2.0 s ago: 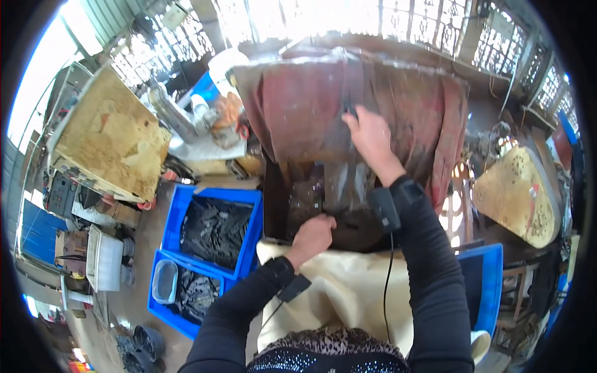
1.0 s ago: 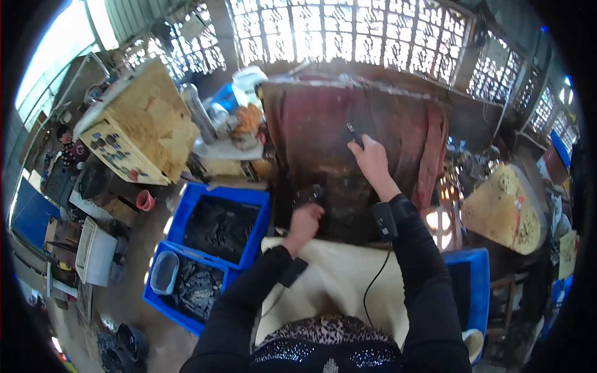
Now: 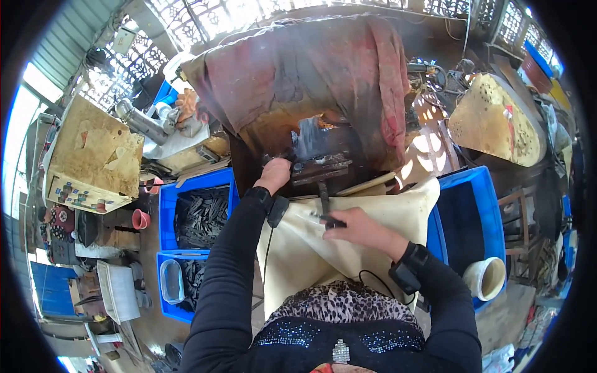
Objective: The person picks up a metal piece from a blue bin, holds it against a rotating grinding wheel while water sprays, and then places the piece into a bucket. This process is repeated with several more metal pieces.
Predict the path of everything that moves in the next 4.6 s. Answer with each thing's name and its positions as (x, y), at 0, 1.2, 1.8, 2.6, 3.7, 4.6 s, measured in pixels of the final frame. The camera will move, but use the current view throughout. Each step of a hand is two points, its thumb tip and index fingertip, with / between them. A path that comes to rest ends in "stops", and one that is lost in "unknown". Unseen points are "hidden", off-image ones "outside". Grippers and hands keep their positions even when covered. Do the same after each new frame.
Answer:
bunch of dark metal strips: (332, 221) (337, 159) (354, 144) hidden (353, 145) (355, 145)
metal clamp with lever handle: (323, 183) (322, 189) (322, 189) (322, 189) (319, 181) (303, 120)
flat dark metal strip: hidden (322, 177) (302, 157) (314, 159) (311, 159) hidden
left hand: (287, 169)/(288, 170) (314, 181)/(315, 175) (285, 164)/(295, 154) (290, 167)/(303, 158) (320, 222)/(333, 214) (292, 90)/(286, 73)
right hand: (327, 230)/(325, 216) (329, 160)/(329, 154) (351, 156)/(350, 153) unknown

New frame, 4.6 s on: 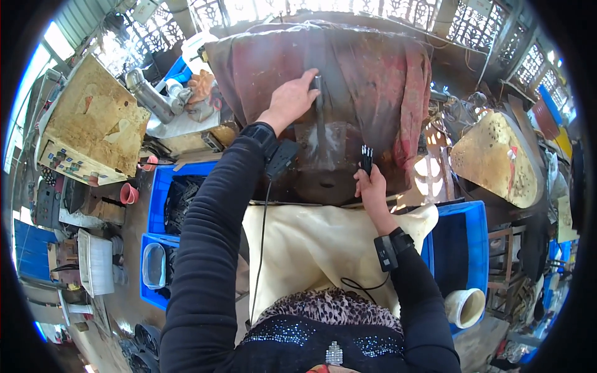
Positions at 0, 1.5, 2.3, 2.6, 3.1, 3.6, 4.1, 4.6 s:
bunch of dark metal strips: (367, 160) (369, 156) (368, 159) (368, 160) (371, 158) (356, 163) (338, 156) (334, 173)
flat dark metal strip: hidden hidden hidden (202, 202) (195, 204) (245, 148) (293, 165) hidden
left hand: (317, 93)/(314, 75) (193, 229)/(194, 224) (207, 223)/(208, 225) (199, 215)/(202, 213) (198, 211)/(198, 209) (240, 168)/(245, 156) (288, 174)/(293, 169) (334, 158)/(340, 159)
right hand: (360, 172)/(360, 170) (365, 167)/(364, 166) (364, 171)/(362, 167) (362, 170)/(361, 166) (366, 169)/(364, 165) (352, 177)/(351, 172) (336, 171)/(343, 173) (340, 192)/(338, 171)

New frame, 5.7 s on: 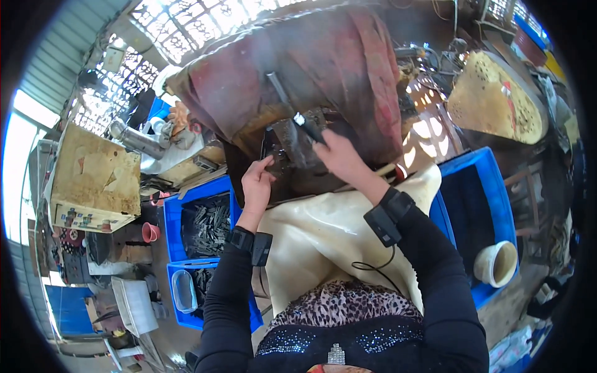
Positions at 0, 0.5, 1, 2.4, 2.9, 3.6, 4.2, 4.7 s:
bunch of dark metal strips: (311, 130) (269, 73) (275, 65) (315, 167) (326, 232) (333, 154) (346, 140) (345, 139)
metal clamp with lever handle: (290, 115) (294, 120) (298, 119) (289, 169) (316, 183) stops
flat dark metal strip: (264, 149) (271, 161) hidden (255, 152) (259, 162) (280, 152) (290, 150) (296, 150)
left hand: (270, 175)/(275, 159) (269, 181)/(273, 173) (275, 184)/(276, 176) (264, 172)/(264, 160) (279, 172)/(280, 172) (284, 171)/(286, 177) (304, 190)/(307, 173) (281, 163)/(287, 155)
right hand: (313, 147)/(321, 145) (270, 82)/(281, 73) (270, 77)/(283, 70) (305, 174)/(310, 163) (331, 233)/(331, 225) (329, 162)/(326, 161) (337, 153)/(336, 153) (347, 153)/(351, 143)

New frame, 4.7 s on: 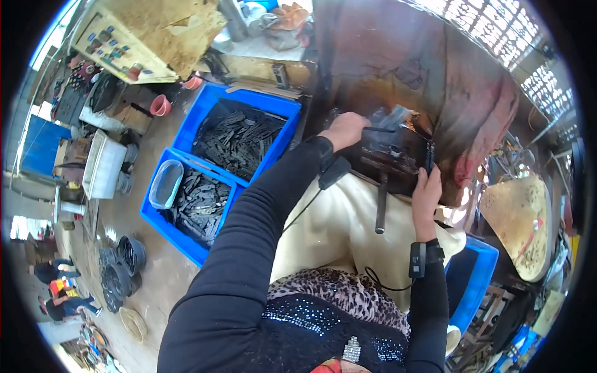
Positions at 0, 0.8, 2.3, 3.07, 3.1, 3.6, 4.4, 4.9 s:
bunch of dark metal strips: (429, 158) (422, 157) (427, 156) (422, 167) (425, 163) (441, 176) (441, 299) (452, 310)
metal clamp with lever handle: (385, 171) (385, 171) (407, 111) (401, 108) stops
flat dark metal strip: (379, 130) (384, 146) hidden hidden hidden hidden hidden hidden
left hand: (358, 131)/(367, 128) (358, 142)/(371, 143) (423, 74)/(423, 59) (420, 166)/(423, 164) (425, 172)/(427, 170) (446, 176)/(448, 175) (383, 140)/(383, 131) (381, 140)/(377, 130)
right hand: (423, 170)/(431, 164) (418, 169)/(425, 163) (420, 169)/(428, 165) (417, 181)/(410, 179) (416, 182)/(409, 179) (433, 200)/(439, 191) (437, 305)/(436, 304) (419, 314)/(420, 312)

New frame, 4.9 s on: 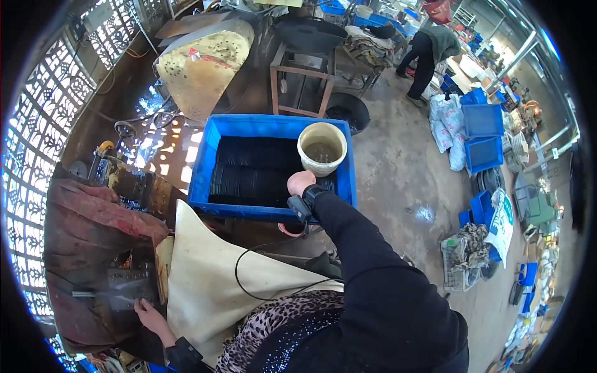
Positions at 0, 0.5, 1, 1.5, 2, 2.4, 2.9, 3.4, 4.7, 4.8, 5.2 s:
bunch of dark metal strips: (274, 164) (286, 142) (308, 135) (311, 142) (314, 148) (318, 159) (315, 163) (283, 175) (290, 173) (294, 167) (289, 173)
right hand: (296, 190)/(295, 188) (294, 152)/(295, 154) (313, 145)/(313, 147) (315, 157)/(314, 158) (322, 158)/(323, 161) (324, 172)/(327, 171) (314, 175)/(312, 178) (282, 185)/(283, 188) (289, 184)/(286, 187) stops

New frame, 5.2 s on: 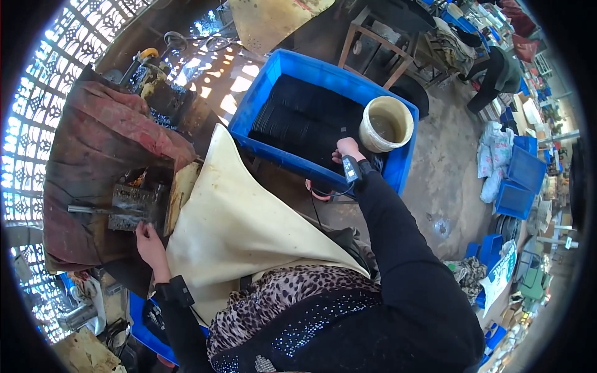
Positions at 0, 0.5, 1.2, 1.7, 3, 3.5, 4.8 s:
metal clamp with lever handle: (112, 211) (112, 211) (112, 211) (112, 211) (111, 211) (112, 208) (167, 228)
left hand: (149, 226)/(142, 224) (150, 227)/(143, 223) (151, 228)/(143, 224) (147, 231)/(142, 226) (146, 253)/(145, 252) (147, 253)/(146, 251) (145, 246)/(144, 241)
right hand: (339, 144)/(335, 146) (337, 145)/(335, 148) (353, 148)/(351, 150) (277, 121)/(279, 125) (73, 209)/(77, 197) (73, 202)/(77, 193) (186, 266)/(183, 260)

